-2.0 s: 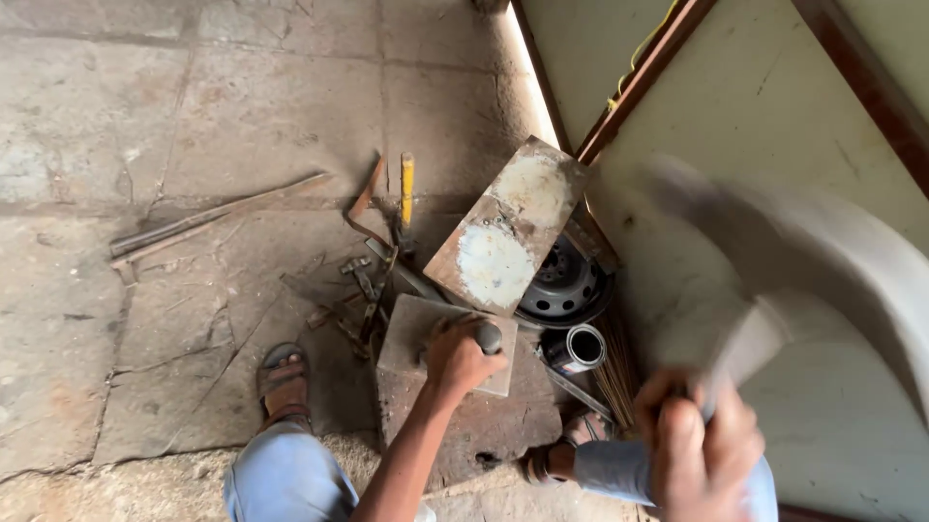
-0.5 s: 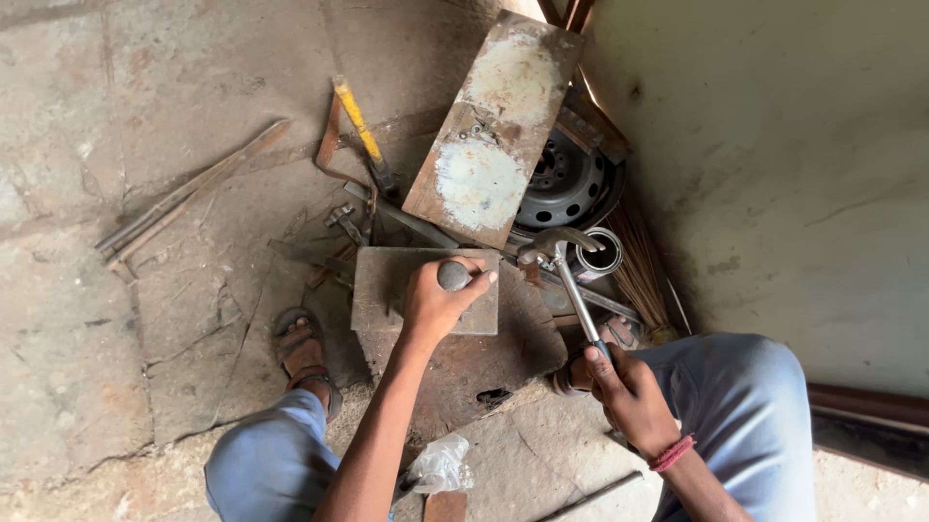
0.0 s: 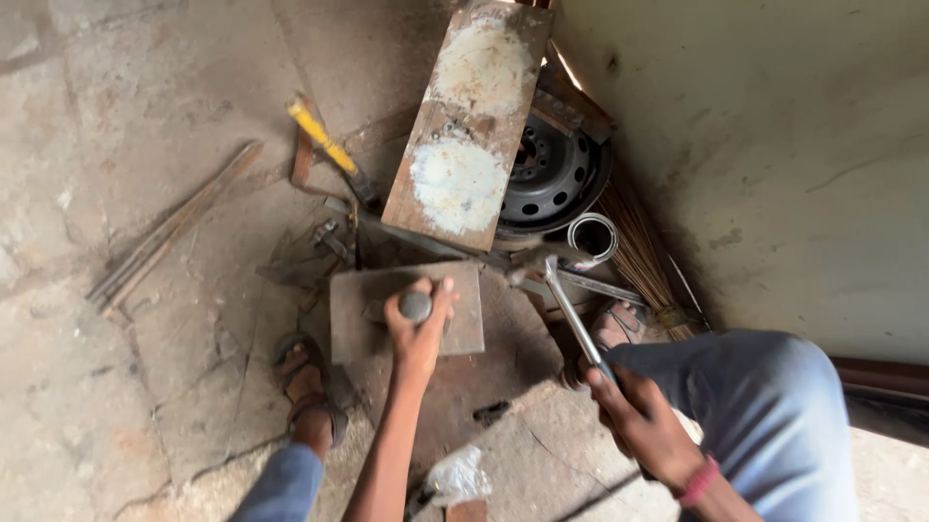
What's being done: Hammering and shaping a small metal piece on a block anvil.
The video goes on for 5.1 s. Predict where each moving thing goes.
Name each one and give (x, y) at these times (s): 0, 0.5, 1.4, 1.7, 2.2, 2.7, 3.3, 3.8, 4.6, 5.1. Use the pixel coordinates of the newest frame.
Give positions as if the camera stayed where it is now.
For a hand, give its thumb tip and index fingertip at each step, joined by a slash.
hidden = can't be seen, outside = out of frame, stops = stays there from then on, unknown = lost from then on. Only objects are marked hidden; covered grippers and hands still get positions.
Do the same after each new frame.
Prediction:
steel claw hammer: (576, 328) (600, 320) (598, 319) (587, 319) (545, 325) (499, 356) (795, 457) (557, 371) (501, 360) outside
wide-bladed steel chisel: (415, 306) (434, 308) (433, 306) (438, 316) (441, 315) (438, 312) (436, 315) (441, 304) stops
left hand: (447, 283)/(442, 306) (481, 295)/(468, 314) (476, 295)/(451, 317) (477, 303)/(461, 324) (464, 310)/(475, 304) (460, 312)/(468, 313) (458, 319)/(462, 325) (460, 313)/(466, 318) (458, 304)/(463, 307) (462, 310)/(464, 322)
right hand: (593, 377)/(594, 403) (612, 385)/(631, 408) (605, 374)/(621, 405) (612, 369)/(624, 406) (572, 374)/(586, 406) (536, 415)/(560, 412) (591, 502)/(599, 450) (569, 440)/(576, 438) (532, 410)/(550, 392) (627, 448)/(595, 429)

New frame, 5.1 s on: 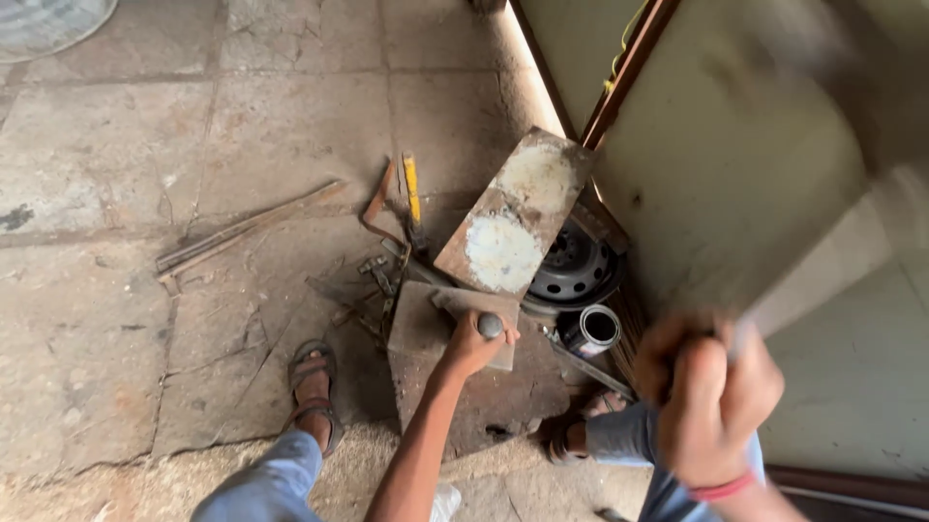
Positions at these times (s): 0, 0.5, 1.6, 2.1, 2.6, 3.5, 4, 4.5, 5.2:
steel claw hammer: (813, 276) (611, 379) (633, 313) (552, 367) (546, 378) (603, 379) (573, 326) (524, 283) (500, 253)
wide-bladed steel chisel: (489, 325) (487, 324) (494, 322) (494, 325) (495, 325) (489, 322) (444, 329) (476, 342) (458, 346)
left hand: (505, 332)/(506, 340) (506, 331)/(508, 334) (509, 334)/(510, 342) (508, 334)/(511, 338) (512, 331)/(516, 336) (504, 333)/(509, 338) (463, 324)/(469, 307) (459, 357)/(468, 322) (477, 327)/(473, 310)
right hand: (665, 345)/(638, 354) (610, 418)/(616, 438) (647, 364)/(638, 351) (583, 407)/(599, 427) (577, 414)/(599, 432) (614, 415)/(619, 440) (573, 393)/(575, 400) (536, 355)/(548, 353) (514, 347)/(512, 338)

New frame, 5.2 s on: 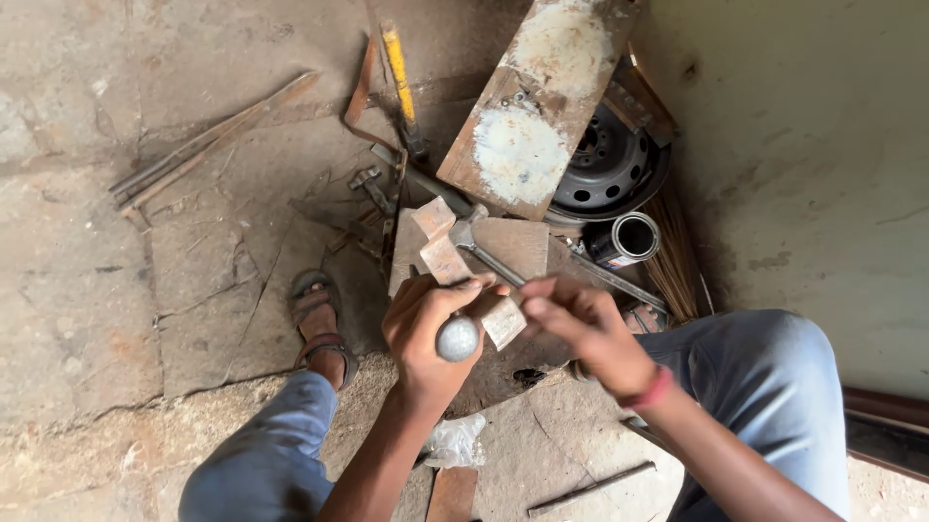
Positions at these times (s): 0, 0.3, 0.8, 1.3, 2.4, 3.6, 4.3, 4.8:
steel claw hammer: (498, 268) (498, 268) (498, 268) (498, 268) (515, 315) (394, 316) (382, 295) (446, 317)
wide-bladed steel chisel: (457, 339) (465, 336) (467, 338) (444, 276) (384, 325) (460, 372) (502, 374) (502, 374)
small bent rusty metal strip: (462, 273) (481, 264) (503, 273) (492, 253) (383, 307) (377, 352) (417, 354) (414, 320)
left hand: (482, 304)/(475, 289) (493, 304)/(477, 277) (504, 274)/(506, 263) (497, 260)/(492, 246) (400, 297)/(393, 301) (402, 332)/(407, 333) (455, 340)/(442, 325) (432, 311)/(416, 312)
right hand: (533, 315)/(530, 297) (528, 321)/(507, 331) (532, 312)/(512, 319) (521, 294)/(514, 304) (540, 338)/(549, 343) (443, 292)/(451, 293) (435, 293)/(448, 250) (499, 293)/(509, 280)

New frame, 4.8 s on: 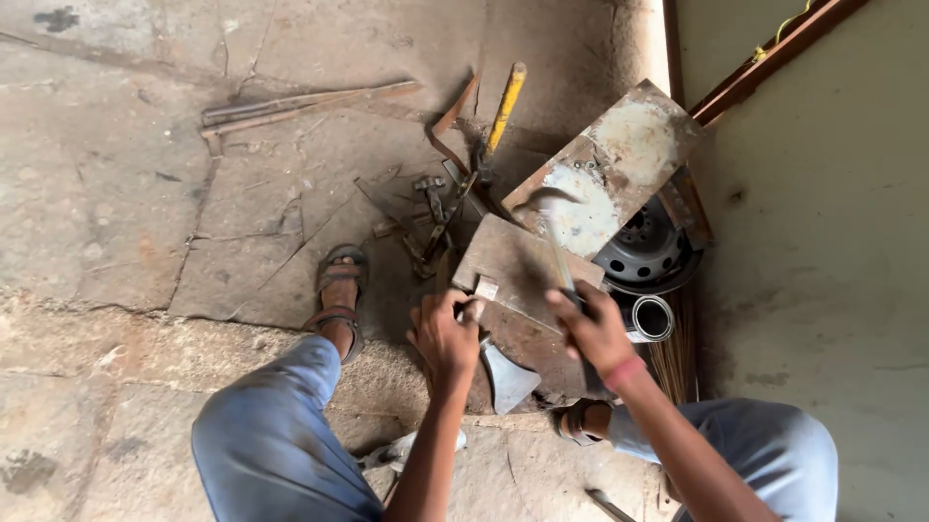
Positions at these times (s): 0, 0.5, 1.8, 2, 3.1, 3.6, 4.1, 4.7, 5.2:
steel claw hammer: (562, 264) (540, 315) (554, 320) (557, 336) hidden hidden (570, 391) (630, 360) (680, 303)
wide-bladed steel chisel: (504, 376) (504, 376) (504, 376) (504, 376) (504, 376) (504, 376) (504, 376) (504, 376) (522, 364)
small bent rusty metal strip: (482, 291) (464, 290) (480, 290) (479, 297) hidden hidden (518, 282) (528, 290) (528, 290)
left hand: (474, 304)/(460, 301) (461, 308)/(460, 322) (476, 309)/(455, 321) (472, 310)/(455, 323) outside outside (506, 288)/(515, 270) (446, 360)/(469, 325) (521, 375)/(525, 348)
right hand: (547, 301)/(553, 298) (564, 347)/(567, 355) (568, 352)/(574, 360) (569, 373)/(574, 379) unknown

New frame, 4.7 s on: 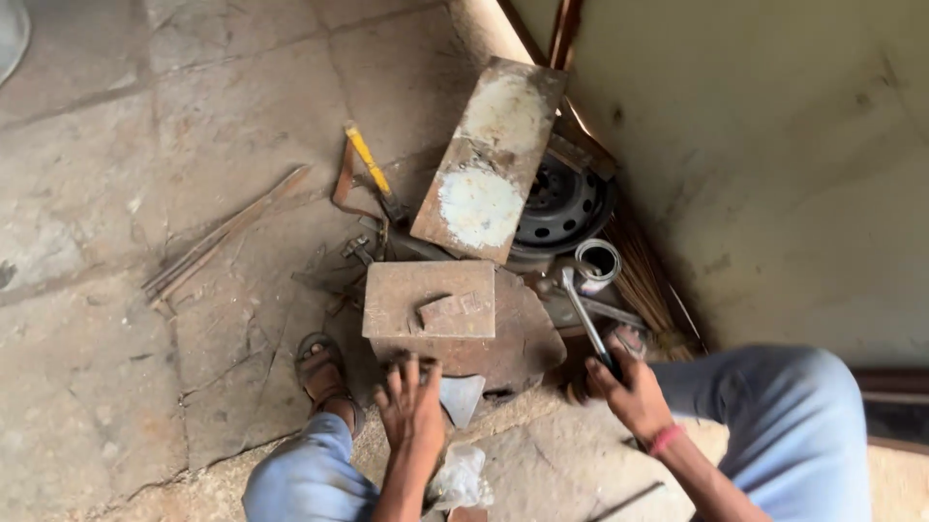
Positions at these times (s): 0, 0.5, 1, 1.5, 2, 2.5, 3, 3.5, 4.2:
steel claw hammer: (586, 322) (582, 254) (625, 247) (662, 248) (633, 258) (630, 257) (628, 255) (623, 256) (584, 271)
wide-bladed steel chisel: (459, 396) (470, 390) (454, 314) (455, 304) stops
left hand: (428, 407)/(433, 365) (477, 399)/(471, 370) (461, 323)/(448, 292) (463, 319)/(446, 294) (459, 317)/(443, 294) (463, 314)/(447, 290) (460, 316)/(445, 291) (460, 316)/(445, 294) (467, 312)/(449, 290)
right hand: (591, 364)/(599, 370) (591, 306)/(596, 310) (623, 295)/(622, 300) (642, 287)/(641, 303) (623, 295)/(622, 307) (620, 294)/(614, 306) (618, 294)/(615, 310) (614, 295)/(613, 311) (585, 316)/(588, 326)

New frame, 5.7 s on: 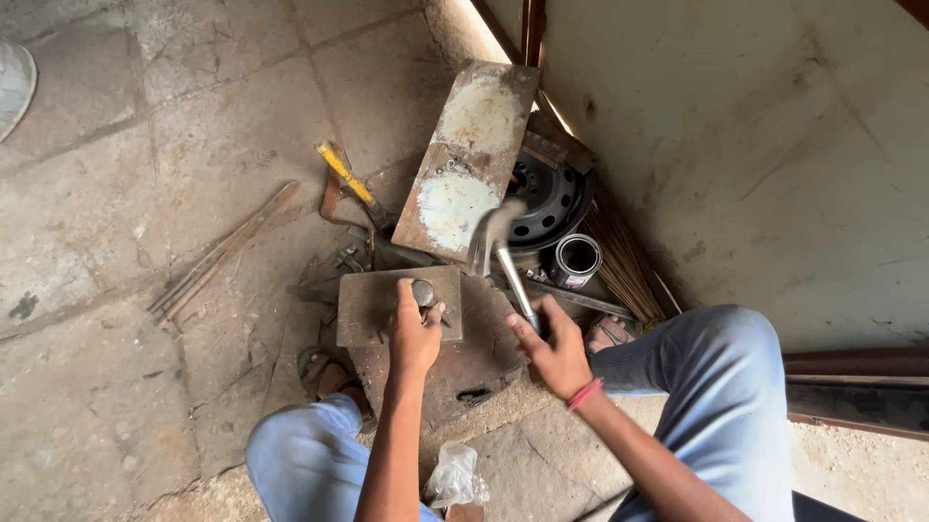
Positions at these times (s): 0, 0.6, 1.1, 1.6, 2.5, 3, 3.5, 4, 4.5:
steel claw hammer: (515, 286) (483, 315) (484, 310) (480, 299) (483, 302) (509, 314) (528, 315) (527, 318) (514, 341)
wide-bladed steel chisel: (422, 293) (420, 296) (420, 297) (396, 297) (412, 272) (432, 282) (425, 282) (429, 277) (440, 279)
left hand: (441, 306)/(423, 287) (439, 309)/(427, 287) (440, 312)/(428, 289) (424, 303)/(405, 281) (427, 285)/(419, 263) (438, 304)/(440, 272) (435, 294)/(428, 268) (435, 294)/(429, 266) (444, 294)/(438, 266)
right hand: (513, 318)/(525, 325) (491, 333)/(504, 340) (490, 328)/(495, 369) (486, 310)/(491, 304) (486, 318)/(496, 322) (514, 337)/(525, 339) (541, 335)/(552, 339) (536, 340)/(547, 343) (520, 354)/(531, 351)

